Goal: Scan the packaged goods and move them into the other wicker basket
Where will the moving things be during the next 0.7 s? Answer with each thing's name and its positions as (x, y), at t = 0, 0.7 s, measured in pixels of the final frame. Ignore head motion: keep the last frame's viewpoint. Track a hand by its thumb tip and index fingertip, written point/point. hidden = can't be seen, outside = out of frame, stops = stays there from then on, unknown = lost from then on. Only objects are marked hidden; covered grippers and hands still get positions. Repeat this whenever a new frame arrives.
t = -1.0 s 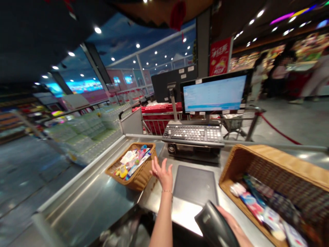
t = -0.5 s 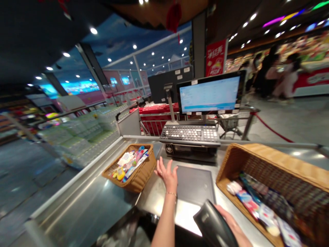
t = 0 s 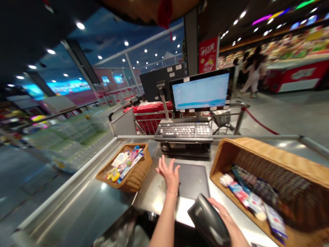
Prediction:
left hand: (176, 166)/(174, 160) (186, 169)/(185, 163)

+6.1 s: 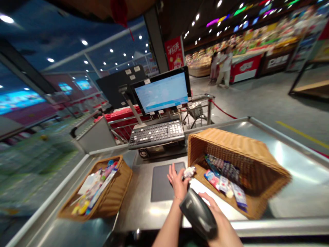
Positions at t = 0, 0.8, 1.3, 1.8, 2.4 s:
small white packet: (189, 172) (184, 170) (180, 169) (176, 169) (172, 169)
left hand: (187, 180)/(185, 170) (182, 177)/(179, 169) (178, 176)/(175, 169) (173, 175)/(170, 168) (170, 175)/(167, 169)

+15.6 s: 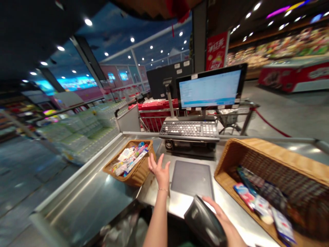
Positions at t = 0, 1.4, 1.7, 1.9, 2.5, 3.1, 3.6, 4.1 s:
black handheld barcode scanner: hidden hidden (208, 222) (208, 222) (211, 223) (216, 220) (223, 217) (230, 217)
left hand: (167, 161)/(163, 155) (184, 166)/(182, 158) (189, 168)/(187, 159) (193, 170)/(192, 161) (202, 172)/(202, 164) (212, 178)/(212, 168) (224, 184)/(224, 173) (239, 195)/(242, 184)

